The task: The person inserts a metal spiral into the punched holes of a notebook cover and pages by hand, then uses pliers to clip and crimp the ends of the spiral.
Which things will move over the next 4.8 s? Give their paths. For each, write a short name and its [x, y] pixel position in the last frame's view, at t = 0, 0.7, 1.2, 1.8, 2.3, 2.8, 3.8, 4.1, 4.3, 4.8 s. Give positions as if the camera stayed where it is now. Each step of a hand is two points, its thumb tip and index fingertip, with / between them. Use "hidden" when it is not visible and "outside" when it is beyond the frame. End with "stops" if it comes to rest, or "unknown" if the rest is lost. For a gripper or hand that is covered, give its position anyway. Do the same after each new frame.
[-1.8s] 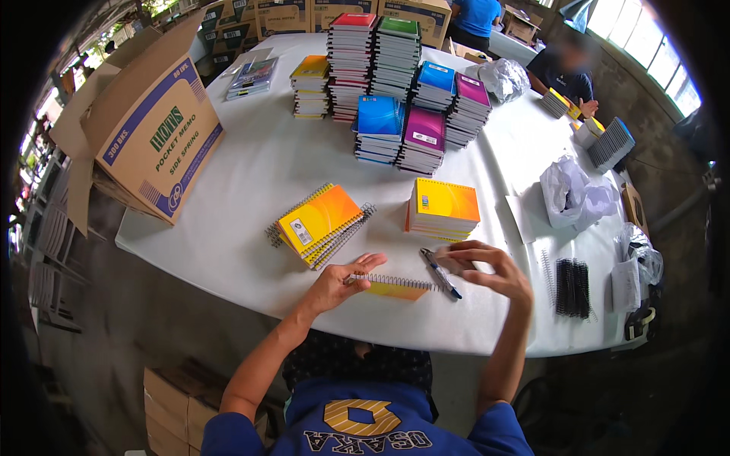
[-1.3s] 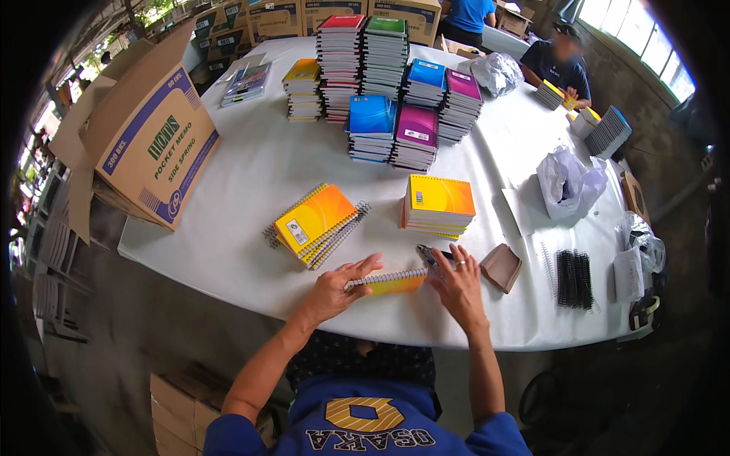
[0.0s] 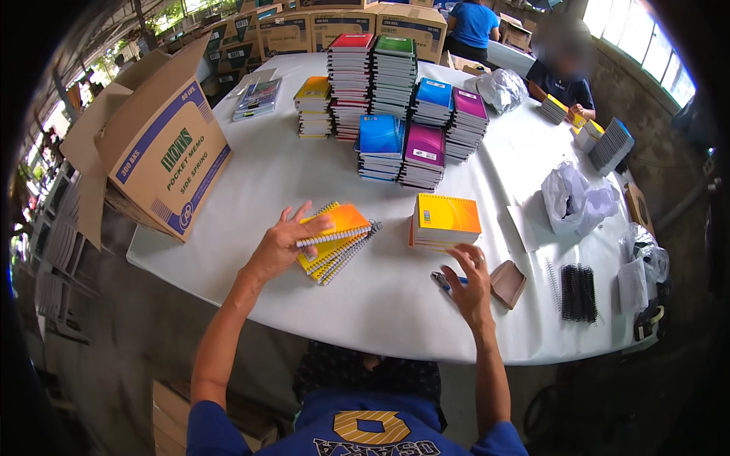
yellow-orange notebook: [335, 225] [321, 232] stops
yellow-orange notebook: [448, 213] [448, 213] [448, 213] [448, 213] [448, 213] [453, 213] [409, 294] [406, 299] stops
black metal spiral: hidden hidden hidden hidden hidden hidden [558, 287] [547, 278] [529, 286] [463, 308]
left hand: [320, 256]/[331, 226] [318, 224]/[321, 205] [317, 209]/[322, 200] [320, 209]/[326, 228] [326, 202]/[332, 223] [339, 200]/[333, 170] [411, 301]/[425, 275] [410, 306]/[424, 281] [410, 303]/[421, 276] [412, 304]/[425, 273]
right hand: [439, 272]/[443, 251] [358, 265]/[358, 259] [357, 242]/[361, 240] [329, 265]/[338, 266] [349, 254]/[356, 255] [474, 211]/[483, 217] [507, 273]/[508, 264] [549, 269]/[551, 265] [503, 274]/[501, 266] [439, 311]/[437, 303]

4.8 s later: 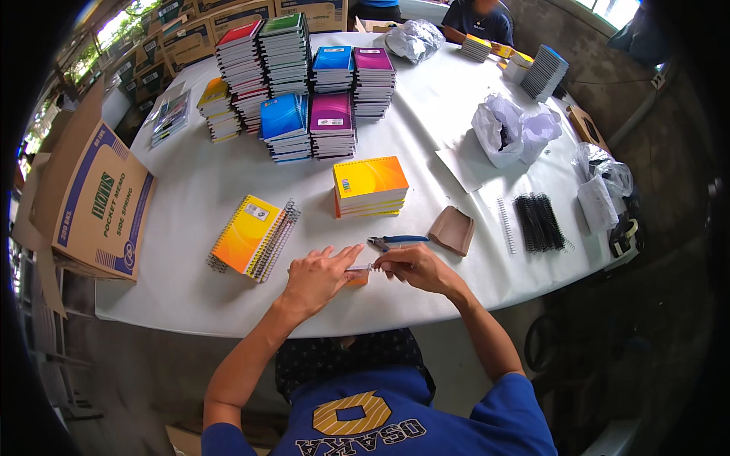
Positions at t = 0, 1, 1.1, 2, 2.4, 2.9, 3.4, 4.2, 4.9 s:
yellow-orange notebook: [336, 275] [333, 285] [336, 282] [333, 278] [336, 278] [340, 276] [339, 273] [333, 243] [248, 228]
blue-handled pliers: [390, 243] [390, 243] [390, 243] [390, 243] [390, 243] [390, 243] [390, 243] [334, 287] [389, 250]
brown curved pad: [452, 230] [411, 242] [381, 261] [364, 259] [356, 257] [344, 259] [456, 226] stops
black metal spiral: [405, 269] [398, 292] [404, 284] [374, 284] [363, 279] [348, 272] [331, 264] [327, 242] [262, 239]
left hand: [355, 277]/[360, 242] [357, 293]/[361, 245] [350, 288]/[351, 240] [339, 287]/[333, 234] [333, 281]/[301, 225] [332, 279]/[299, 225] [329, 282]/[327, 244] [326, 268]/[313, 233] [266, 285]/[262, 241]
right hand: [384, 277]/[381, 270] [423, 258]/[409, 245] [397, 271]/[381, 264] [388, 263]/[366, 259] [374, 265]/[360, 258] [360, 264]/[347, 259] [439, 238]/[438, 217] [348, 302]/[337, 281] [400, 200]/[404, 188]

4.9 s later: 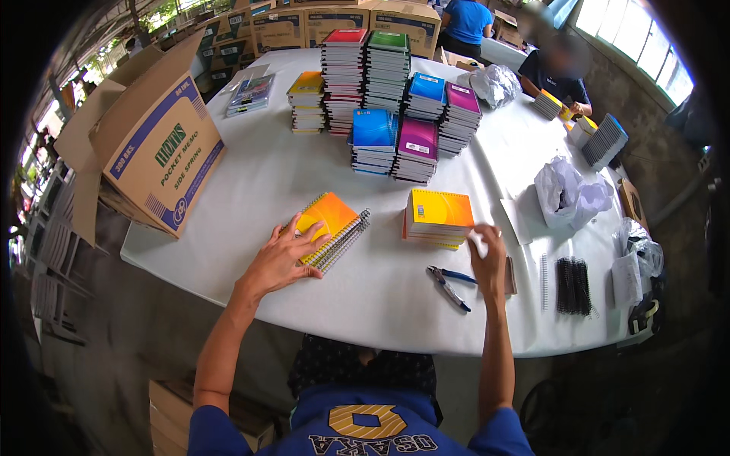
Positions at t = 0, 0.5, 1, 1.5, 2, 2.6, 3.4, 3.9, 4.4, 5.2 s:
yellow-orange notebook: [441, 209] [455, 212] [403, 290] [397, 286] [392, 283] [393, 282] [382, 287] [400, 278] stops
brown curved pad: [504, 276] [504, 276] [504, 276] [504, 276] [504, 276] [504, 276] [439, 285] [450, 269] [433, 271] [422, 258]
black metal spiral: [544, 283] [544, 283] [544, 283] [551, 281] [458, 293] [467, 295] [446, 306] [468, 290] [438, 282] [419, 273]
left hand: [322, 281]/[330, 238] [388, 269]/[370, 209] [414, 293]/[402, 243] [421, 297]/[425, 267] [424, 298]/[427, 272] [422, 298]/[436, 270] [397, 300]/[413, 256] [404, 286]/[417, 244] [399, 277]/[409, 224] [395, 277]/[380, 215]
right hand: [465, 237]/[471, 227] [475, 220]/[480, 221] [412, 296]/[415, 290] [542, 263]/[546, 263] [441, 291]/[439, 283] [445, 293]/[444, 282] [451, 294]/[437, 285] [458, 273]/[440, 265] [441, 273]/[427, 264] [427, 265]/[415, 257]

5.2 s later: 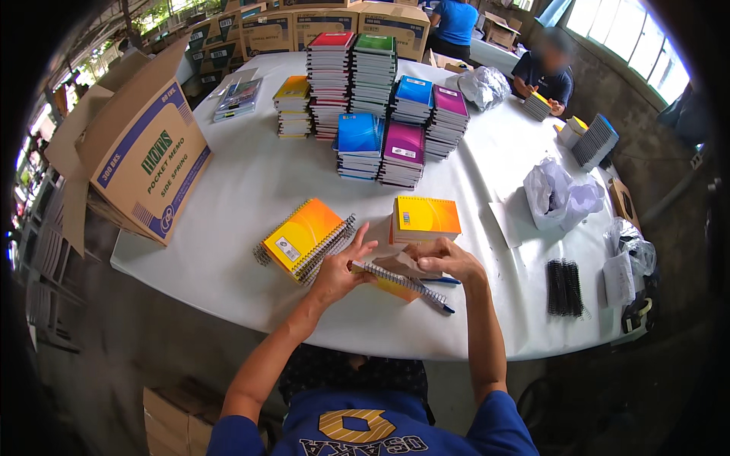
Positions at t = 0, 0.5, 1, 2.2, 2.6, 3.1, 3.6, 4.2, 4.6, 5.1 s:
yellow-orange notebook: [386, 282] [382, 281] [388, 264] [320, 217] [302, 236] [310, 231] [304, 233] stops
yellow-orange notebook: [428, 214] [428, 214] [428, 214] [428, 214] [428, 214] [435, 214] [393, 286] [379, 293] [370, 295] [368, 291]
brown curved pad: [405, 266] [434, 268] [488, 272] stops
black metal spiral: [403, 280] [394, 278] [389, 260] [308, 200] [283, 227] hidden hidden hidden hidden hidden
left hand: [379, 283]/[363, 222] [372, 281]/[371, 239] [380, 279]/[380, 250] [260, 226]/[299, 181] [284, 209]/[287, 193] [301, 221]/[308, 200] [378, 283]/[344, 230] [407, 304]/[417, 272] [390, 305]/[405, 278] [389, 300]/[402, 270]
right hand: [410, 271]/[399, 263] [435, 271]/[428, 260] [428, 300]/[431, 274] [374, 264]/[388, 225] [312, 250]/[294, 235] [445, 215]/[457, 221] [409, 289]/[414, 279] [495, 271]/[503, 261] [549, 267]/[553, 271] [552, 264]/[554, 265]

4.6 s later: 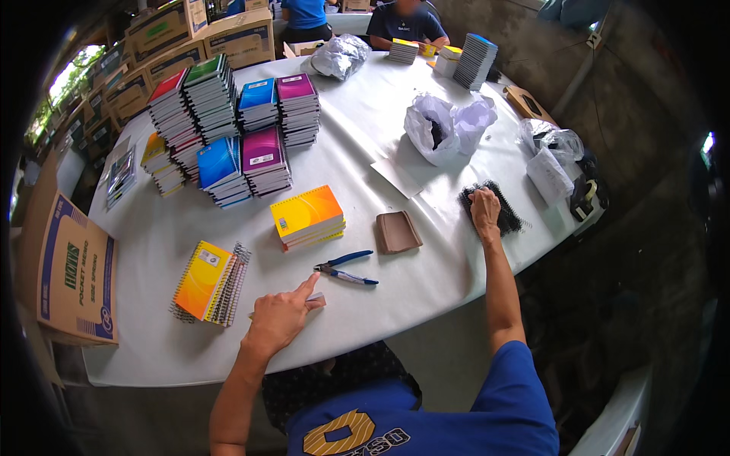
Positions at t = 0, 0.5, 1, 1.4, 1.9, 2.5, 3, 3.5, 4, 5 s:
yellow-orange notebook: [291, 306] [288, 304] [286, 303] [285, 302] [284, 301] [284, 317] [283, 320] [287, 317] stops
brown curved pad: [398, 231] [398, 231] [398, 231] [398, 231] [398, 231] [397, 232] [332, 292] [320, 295] [302, 294] [299, 279]
black metal spiral: hidden [481, 195] [357, 276] [351, 276] [352, 280] [351, 311] [353, 306] [343, 301] [324, 307] [296, 308]
left hand: [312, 307]/[315, 275] [310, 303]/[309, 269] [308, 299]/[309, 261] [308, 296]/[308, 261] [310, 299]/[309, 262] [326, 323]/[324, 304] [317, 321]/[302, 272] [316, 317]/[296, 268] [295, 320]/[278, 268] [280, 319]/[265, 284]
right hand: [468, 195]/[475, 197] [469, 192]/[472, 191] [335, 280]/[327, 276] [331, 279]/[324, 274] [334, 290]/[326, 282] [402, 256]/[382, 232] [351, 291]/[340, 288] [347, 289]/[331, 289] [327, 287]/[316, 285] [325, 276]/[317, 271]

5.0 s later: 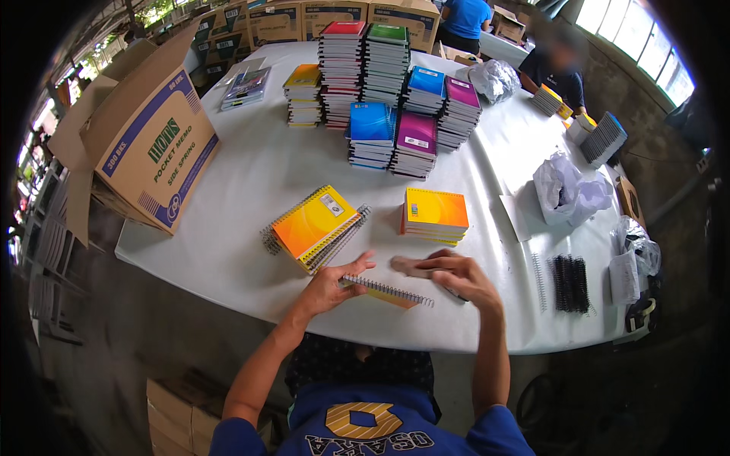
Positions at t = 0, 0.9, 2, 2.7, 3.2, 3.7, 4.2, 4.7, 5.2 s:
yellow-orange notebook: [379, 292] [398, 254] [317, 218] stops
yellow-orange notebook: [436, 207] [436, 207] [440, 206] [400, 288] [382, 285] [386, 283] [390, 283] stops
blue-handled pliers: [451, 288] [408, 300] [452, 279] stops
brown curved pad: [416, 267] [495, 274] [495, 274] [495, 274] [495, 274] [495, 274] [495, 274] [494, 273] [445, 278]
black metal spiral: [388, 290] [400, 256] hidden hidden hidden hidden hidden hidden hidden
black metal spiral: [540, 282] [540, 282] [540, 282] [540, 282] [478, 272] [459, 288] [462, 295] [447, 305] [450, 292]
left hand: [368, 292]/[369, 254] [388, 279]/[385, 249] [376, 266]/[376, 210] [424, 296]/[424, 250] [422, 294]/[423, 269] [422, 297]/[427, 268] [425, 298]/[441, 268] [421, 316]/[446, 279] [408, 297]/[424, 252]
right hand: [437, 275]/[426, 266] [398, 314]/[395, 292] [462, 208]/[471, 208] [422, 290]/[428, 283] [462, 275]/[462, 266] [440, 293]/[440, 281] [439, 293]/[440, 282] [498, 295]/[492, 270] [454, 289]/[437, 275]

